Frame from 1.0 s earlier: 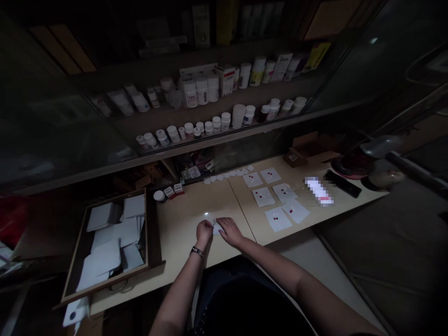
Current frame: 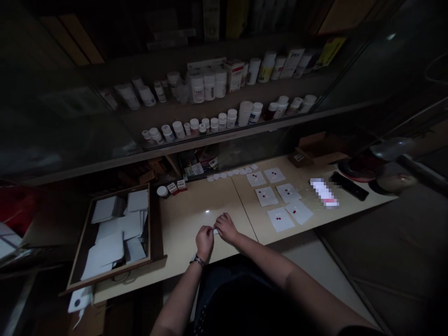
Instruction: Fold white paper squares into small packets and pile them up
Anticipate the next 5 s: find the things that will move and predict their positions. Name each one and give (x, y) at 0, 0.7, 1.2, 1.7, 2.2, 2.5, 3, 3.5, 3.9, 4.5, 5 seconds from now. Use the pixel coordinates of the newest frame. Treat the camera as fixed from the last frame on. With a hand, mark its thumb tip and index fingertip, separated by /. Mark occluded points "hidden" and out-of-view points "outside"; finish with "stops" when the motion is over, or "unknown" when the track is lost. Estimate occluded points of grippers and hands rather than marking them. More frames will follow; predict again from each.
left hand: (211, 230)/(213, 231) (213, 242)/(217, 234) (214, 244)/(217, 232) (213, 241)/(218, 229) (219, 248)/(217, 231) (220, 248)/(217, 231) (216, 234)/(218, 232) (212, 230)/(215, 226) (212, 227)/(214, 223) stops
right hand: (215, 227)/(215, 228) (218, 233)/(213, 228) (222, 234)/(215, 227) (225, 237)/(218, 231) (221, 235)/(216, 224) (218, 237)/(216, 223) (219, 222)/(216, 221) stops

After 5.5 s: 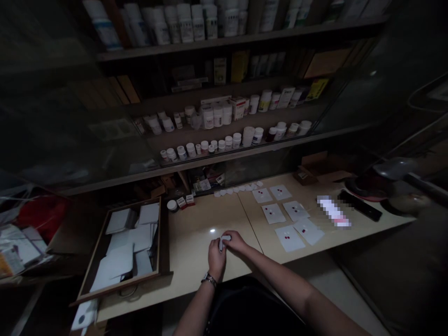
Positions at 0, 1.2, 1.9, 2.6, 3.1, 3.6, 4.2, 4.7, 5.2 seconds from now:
left hand: (223, 246)/(223, 239) (226, 245)/(225, 244) (224, 245)/(222, 245) (219, 244)/(219, 242) (221, 244)/(222, 245) (225, 245)/(223, 248) (223, 240)/(223, 244) (226, 256)/(228, 243) (228, 255)/(227, 242)
right hand: (224, 241)/(221, 238) (227, 240)/(221, 226) (225, 242)/(221, 238) (221, 243)/(218, 244) (221, 243)/(218, 243) (224, 243)/(220, 236) (223, 240)/(224, 238) (227, 237)/(225, 239) (228, 242)/(226, 243)

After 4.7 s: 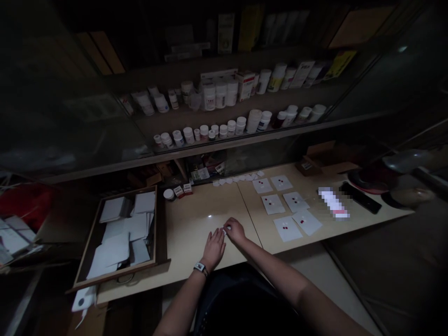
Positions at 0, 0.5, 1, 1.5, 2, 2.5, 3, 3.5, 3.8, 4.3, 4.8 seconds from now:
left hand: (224, 244)/(226, 232) (226, 244)/(225, 231) (222, 251)/(225, 234) (223, 251)/(227, 236) (227, 252)/(226, 236) (220, 248)/(225, 239) (222, 251)/(227, 242) (223, 249)/(227, 245) (224, 250)/(227, 245) (223, 252)/(227, 241) (224, 252)/(227, 240)
right hand: (225, 226)/(223, 228) (226, 231)/(224, 232) (228, 238)/(223, 235) (231, 244)/(224, 234) (234, 232)/(231, 227) (226, 230)/(224, 230) (226, 227)/(223, 228) (227, 231)/(224, 228) (228, 233)/(226, 232) (229, 237)/(223, 229) (228, 233)/(227, 231)

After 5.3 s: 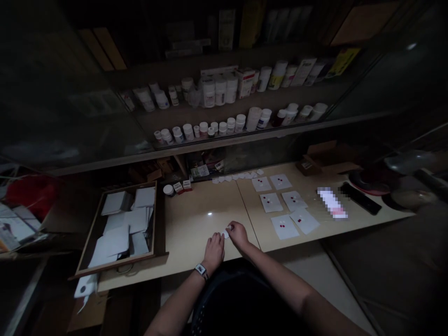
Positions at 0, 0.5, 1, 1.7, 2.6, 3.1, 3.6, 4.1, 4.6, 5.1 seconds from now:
left hand: (221, 248)/(224, 235) (225, 245)/(226, 237) (225, 239)/(226, 238) stops
right hand: (229, 229)/(227, 229) (228, 232)/(225, 230) (227, 228)/(227, 229) (229, 231)/(229, 233) (229, 234)/(229, 236) (232, 238)/(225, 231) (228, 239)/(224, 229) (229, 234)/(227, 225) (229, 229)/(228, 223) (227, 230)/(226, 228)

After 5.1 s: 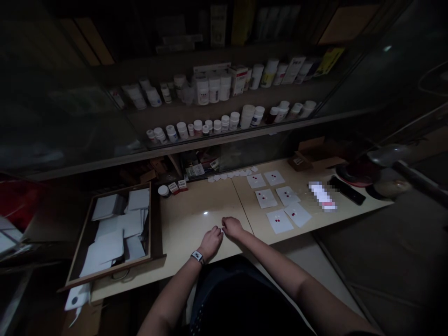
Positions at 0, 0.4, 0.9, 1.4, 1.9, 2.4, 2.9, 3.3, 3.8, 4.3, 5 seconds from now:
folded white paper square: (222, 230) (222, 231) (221, 232) (218, 230) (216, 229) (216, 230) (214, 229) (216, 228) (215, 227) (216, 222) (215, 228)
left hand: (221, 237)/(222, 237) (221, 237)/(222, 237) (221, 241)/(222, 231) (218, 237)/(220, 235) (215, 234)/(217, 234) (215, 235)/(218, 236) (214, 230)/(215, 228) (214, 224)/(214, 220) (215, 220)/(214, 224) (216, 220)/(214, 218) (215, 223)/(214, 224)
right hand: (224, 228)/(223, 226) (225, 231)/(225, 227) (227, 233)/(223, 231) (223, 235)/(219, 235) (218, 234)/(218, 234) (218, 236)/(217, 237) (217, 230)/(217, 232) (218, 228)/(217, 231) (217, 228)/(216, 231) (215, 223)/(215, 226) (218, 229)/(218, 229)

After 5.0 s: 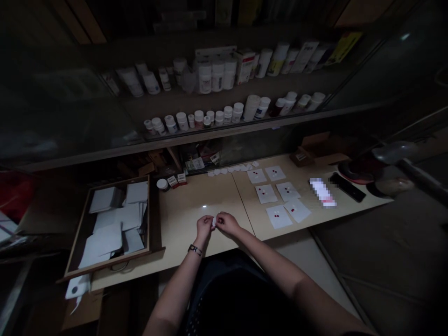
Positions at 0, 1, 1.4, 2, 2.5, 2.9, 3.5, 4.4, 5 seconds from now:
left hand: (214, 218)/(214, 218) (212, 227)/(214, 224) (216, 223)/(217, 224) (217, 225)/(220, 222) (219, 226)/(221, 228) (219, 226)/(221, 228) (214, 224)/(217, 218) (212, 233)/(216, 221) (211, 229)/(216, 220)
right hand: (217, 224)/(217, 223) (218, 223)/(218, 224) (219, 223)/(218, 223) (220, 223)/(219, 226) (221, 226)/(220, 228) (222, 226)/(221, 228) (218, 222)/(221, 221) (214, 234)/(212, 219) (217, 225)/(211, 216)

